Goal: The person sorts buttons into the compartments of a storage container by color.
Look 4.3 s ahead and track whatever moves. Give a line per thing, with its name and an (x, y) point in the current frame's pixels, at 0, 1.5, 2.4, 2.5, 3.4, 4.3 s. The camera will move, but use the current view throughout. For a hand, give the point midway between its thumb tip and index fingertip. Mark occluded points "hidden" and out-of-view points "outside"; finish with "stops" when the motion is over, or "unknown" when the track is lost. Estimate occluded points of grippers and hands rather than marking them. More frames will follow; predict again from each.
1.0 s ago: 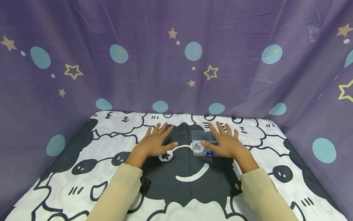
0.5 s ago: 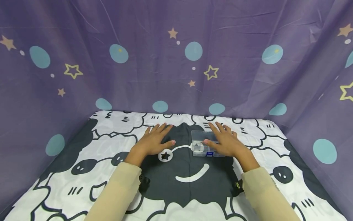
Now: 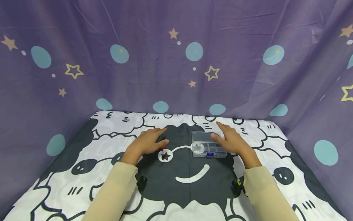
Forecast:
left hand: (163, 134) (145, 139) (145, 140) (144, 140) (144, 148) (144, 146)
right hand: (210, 128) (221, 144) (221, 147) stops

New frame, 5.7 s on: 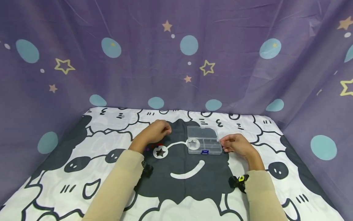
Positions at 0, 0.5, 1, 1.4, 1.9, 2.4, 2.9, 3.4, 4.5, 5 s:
left hand: (167, 133) (178, 134) (185, 136) (187, 138) (182, 136) (168, 134) (153, 132) (143, 136) (142, 141) (144, 138)

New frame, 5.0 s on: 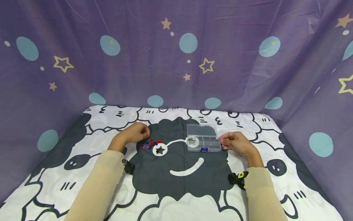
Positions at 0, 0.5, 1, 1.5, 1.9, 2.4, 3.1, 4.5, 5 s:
green button: (148, 135) hidden hidden hidden hidden (188, 135) (191, 139) stops
left hand: (144, 136) (151, 132) (160, 130) (169, 131) (175, 132) (184, 134) (180, 134) (143, 136) (138, 140)

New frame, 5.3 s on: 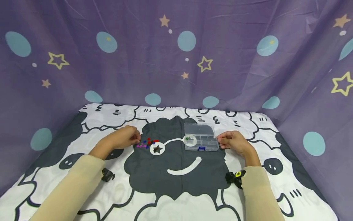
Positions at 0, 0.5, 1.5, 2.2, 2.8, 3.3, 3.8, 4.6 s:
green button: (138, 143) (139, 143) (140, 143) (144, 136) hidden hidden hidden (188, 138)
left hand: (135, 142) (136, 144) (136, 145) (140, 137) (151, 133) (164, 132) (174, 133) (181, 136)

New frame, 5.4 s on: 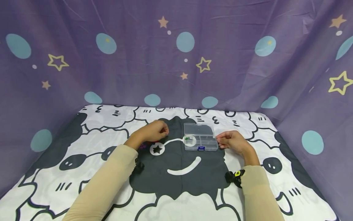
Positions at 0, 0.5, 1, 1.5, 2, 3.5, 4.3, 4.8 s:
purple button: (137, 145) (137, 145) (137, 145) (137, 144) (135, 143) (161, 137) (178, 138) (184, 139)
left hand: (164, 134) (146, 136) (133, 142) (133, 145) (130, 145) (158, 138) (174, 139) (180, 140)

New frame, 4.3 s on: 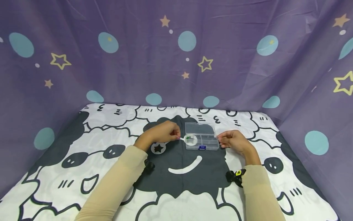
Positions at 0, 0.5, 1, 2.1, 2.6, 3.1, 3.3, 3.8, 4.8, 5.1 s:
purple button: (179, 138) (186, 138) (188, 139) (189, 147) stops
left hand: (175, 138) (181, 139) (184, 139) (169, 136) (150, 136) (136, 140) (135, 143) (135, 146) (134, 143) (136, 141)

